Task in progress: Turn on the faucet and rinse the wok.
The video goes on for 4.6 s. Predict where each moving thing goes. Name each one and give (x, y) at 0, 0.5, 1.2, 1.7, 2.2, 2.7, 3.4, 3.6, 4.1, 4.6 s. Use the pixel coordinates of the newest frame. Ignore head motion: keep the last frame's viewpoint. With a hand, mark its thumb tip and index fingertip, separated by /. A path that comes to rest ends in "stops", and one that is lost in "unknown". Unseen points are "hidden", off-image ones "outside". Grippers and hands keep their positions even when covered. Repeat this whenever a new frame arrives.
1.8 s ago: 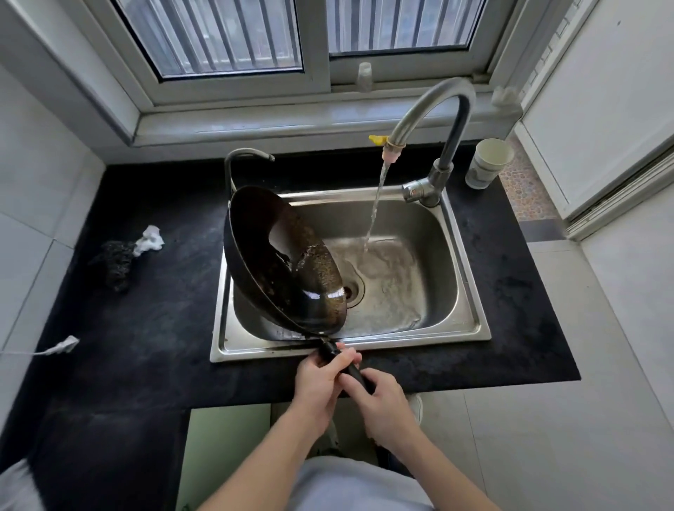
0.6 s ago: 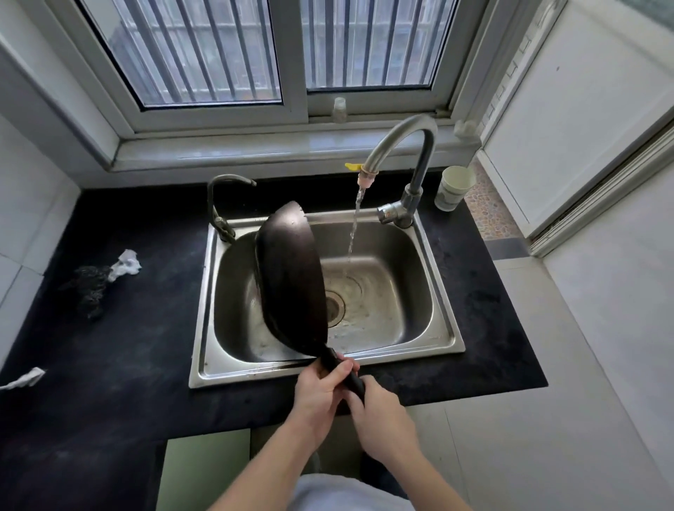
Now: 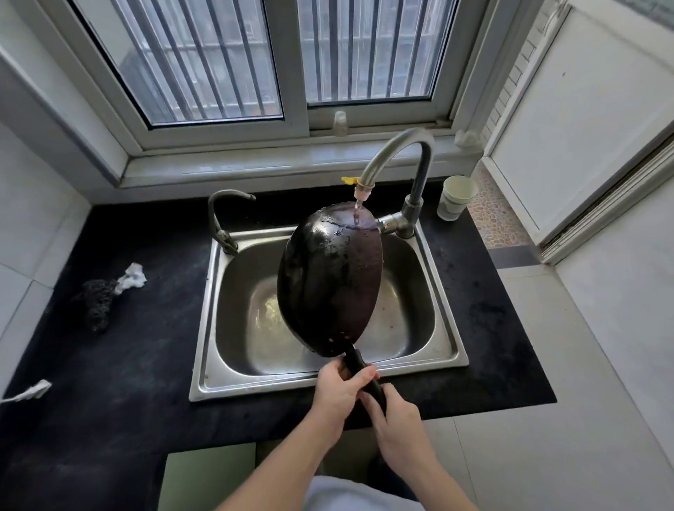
black wok with long handle: (330, 279) (349, 259) (339, 241) (324, 248) (317, 277) (329, 294) (328, 298) (335, 297) (358, 297) (364, 294)
left hand: (373, 372)/(367, 365) (401, 346)/(394, 344) (400, 310)/(393, 308) (386, 315)/(378, 314) (373, 361)/(369, 352) (371, 385)/(374, 375) (376, 382)/(374, 378) (389, 386)/(386, 380) (410, 385)/(408, 381) (421, 383)/(420, 382)
right hand: (365, 396)/(366, 402) (396, 369)/(393, 370) (397, 334)/(397, 339) (385, 338)/(386, 341) (365, 387)/(367, 385) (356, 421)/(362, 420) (356, 412)/(362, 407) (366, 416)/(367, 413) (385, 418)/(383, 412) (403, 402)/(400, 419)

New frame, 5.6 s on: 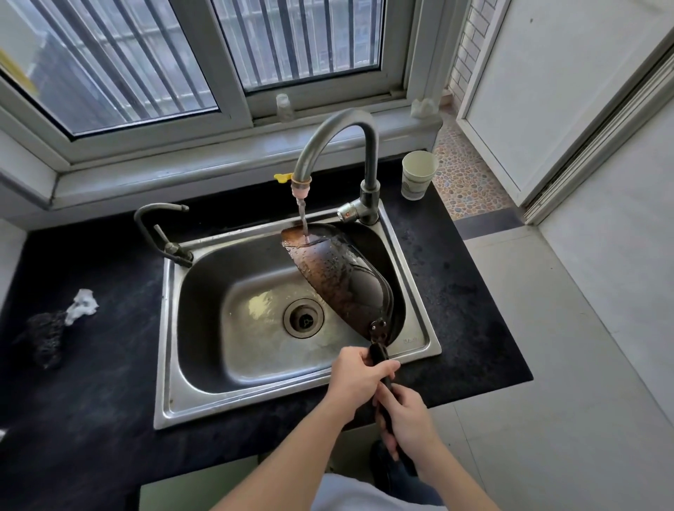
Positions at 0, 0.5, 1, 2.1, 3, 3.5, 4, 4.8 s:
black wok with long handle: (341, 280) (329, 264) (328, 258) (326, 251) (272, 286) (244, 301) (255, 294) (284, 293)
left hand: (397, 365)/(391, 375) (392, 340)/(386, 353) (391, 317)/(389, 327) (397, 287)/(397, 297) (346, 353)/(366, 350) (332, 386)/(332, 380) (328, 381)/(331, 378) (335, 385)/(345, 393)
right hand: (375, 385)/(375, 412) (368, 358)/(373, 387) (371, 332)/(375, 358) (380, 300)/(390, 328) (324, 425)/(337, 411) (316, 421)/(322, 427) (314, 412)/(311, 431) (331, 401)/(327, 441)

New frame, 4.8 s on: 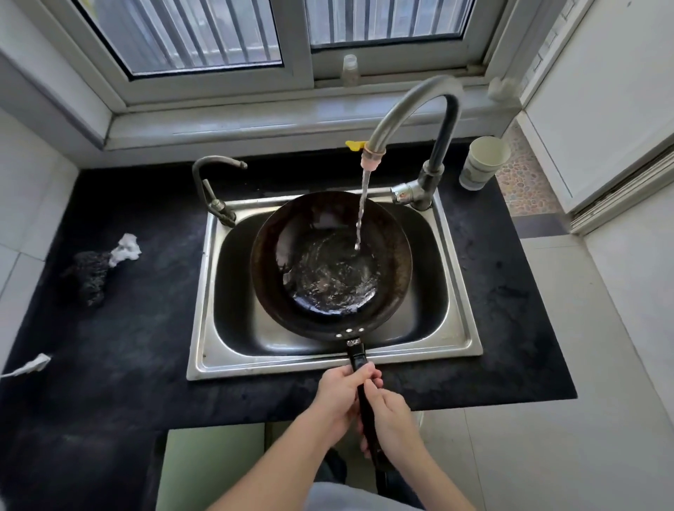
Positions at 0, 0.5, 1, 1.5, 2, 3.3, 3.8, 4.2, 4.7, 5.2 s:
black wok with long handle: (331, 268) (332, 268) (333, 266) (331, 266) (324, 268) (301, 289) (299, 292) (285, 291) (317, 287) (289, 272)
left hand: (372, 369)/(379, 378) (374, 369)/(378, 376) (372, 369)/(377, 374) (372, 370)/(376, 373) (373, 372)/(379, 376) (361, 389)/(365, 382) (352, 396)/(357, 389) (340, 389)/(347, 385) (371, 388)/(374, 383) (355, 365)/(359, 360)
right hand: (366, 384)/(359, 422) (405, 215)/(413, 207) (394, 197)/(394, 192) (402, 213)/(415, 198) (365, 415)/(382, 433) (348, 418)/(348, 430) (334, 425)/(337, 444) (328, 413)/(326, 431) (353, 411)/(357, 434) (341, 388)/(346, 406)

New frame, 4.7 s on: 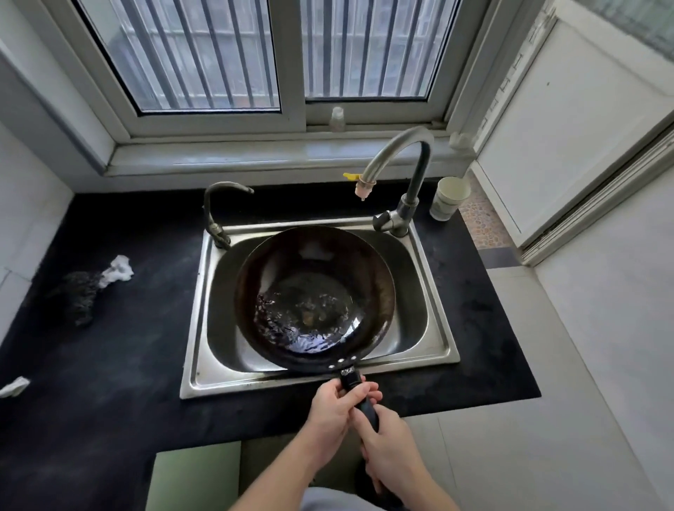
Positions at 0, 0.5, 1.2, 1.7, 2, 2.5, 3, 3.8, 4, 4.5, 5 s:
black wok with long handle: (315, 299) (290, 285) (304, 272) (314, 293) (312, 275) (314, 294) (301, 284) (279, 286) (277, 289) (268, 297) (270, 295)
left hand: (367, 390)/(369, 386) (352, 369)/(355, 365) (364, 353)/(365, 356) (369, 374)/(370, 375) (369, 354)/(371, 355) (371, 374)/(372, 375) (361, 367)/(360, 366) (338, 381)/(336, 375) (337, 385)/(337, 379) (328, 391)/(327, 387) (334, 390)/(328, 390)
right hand: (351, 412)/(355, 434) (340, 391)/(345, 408) (351, 373)/(356, 388) (355, 394)/(363, 414) (356, 374)/(361, 390) (357, 400)/(364, 413) (351, 393)/(359, 391) (323, 410)/(329, 418) (323, 410)/(325, 419) (317, 417)/(320, 435) (322, 418)/(326, 442)

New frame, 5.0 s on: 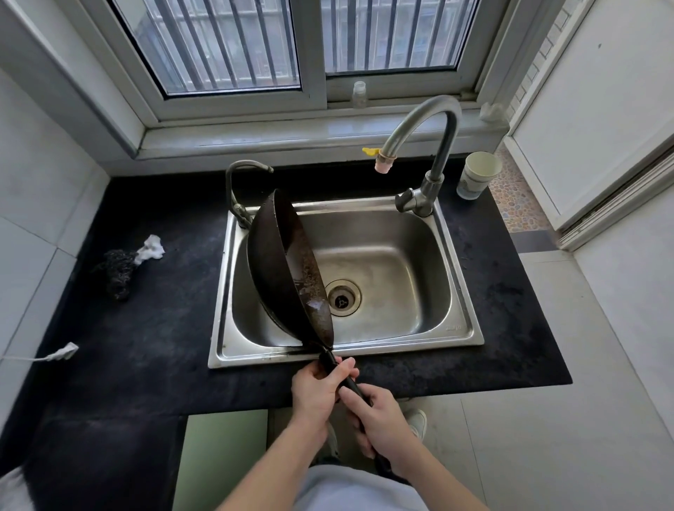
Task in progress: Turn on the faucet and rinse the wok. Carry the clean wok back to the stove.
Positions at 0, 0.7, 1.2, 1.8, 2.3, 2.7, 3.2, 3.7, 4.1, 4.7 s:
black wok with long handle: (289, 272) (297, 267) (305, 265) (300, 266) (289, 287) (314, 271) (307, 279) (220, 473) outside hidden
left hand: (352, 366)/(346, 366) (356, 360)/(353, 363) (363, 355)/(357, 367) (357, 356)/(353, 364) (355, 367)/(361, 368) (362, 361)/(368, 359) (388, 347)/(394, 343) (357, 469)/(364, 461) outside outside
right hand: (339, 392)/(343, 414) (346, 385)/(349, 410) (351, 378)/(349, 402) (344, 383)/(345, 403) (344, 393)/(353, 400) (346, 395)/(356, 420) (390, 387)/(411, 406) outside outside outside

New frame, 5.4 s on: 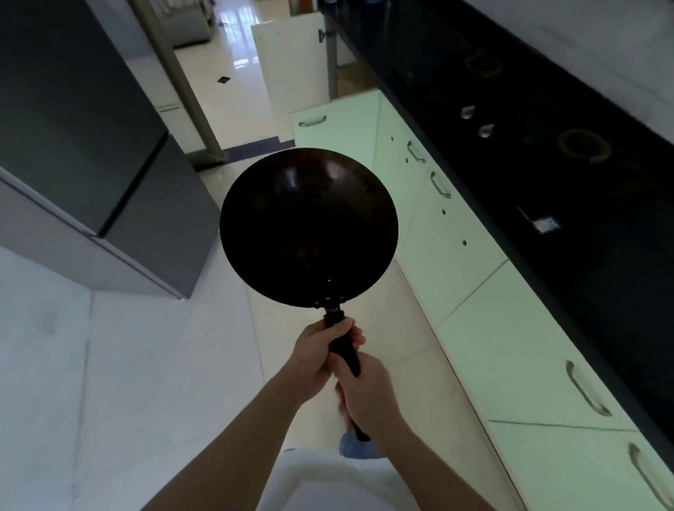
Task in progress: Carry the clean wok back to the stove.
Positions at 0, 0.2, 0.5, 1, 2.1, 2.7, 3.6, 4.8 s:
black wok with long handle: (309, 229) (294, 199) (253, 177) (177, 98) (209, 11) outside outside outside
left hand: (350, 326)/(355, 329) (336, 289)/(341, 292) (301, 250)/(305, 253) (220, 159)/(224, 163) (237, 57)/(239, 60) (244, 32)/(246, 34) (302, 9)/(304, 12) (365, 12)/(366, 15)
right hand: (334, 356)/(335, 382) (322, 316)/(320, 336) (290, 277)/(289, 292) (208, 177)/(207, 189) (226, 62)/(227, 70) (231, 34)/(229, 39) (288, 9)/(282, 15) (353, 4)/(345, 9)

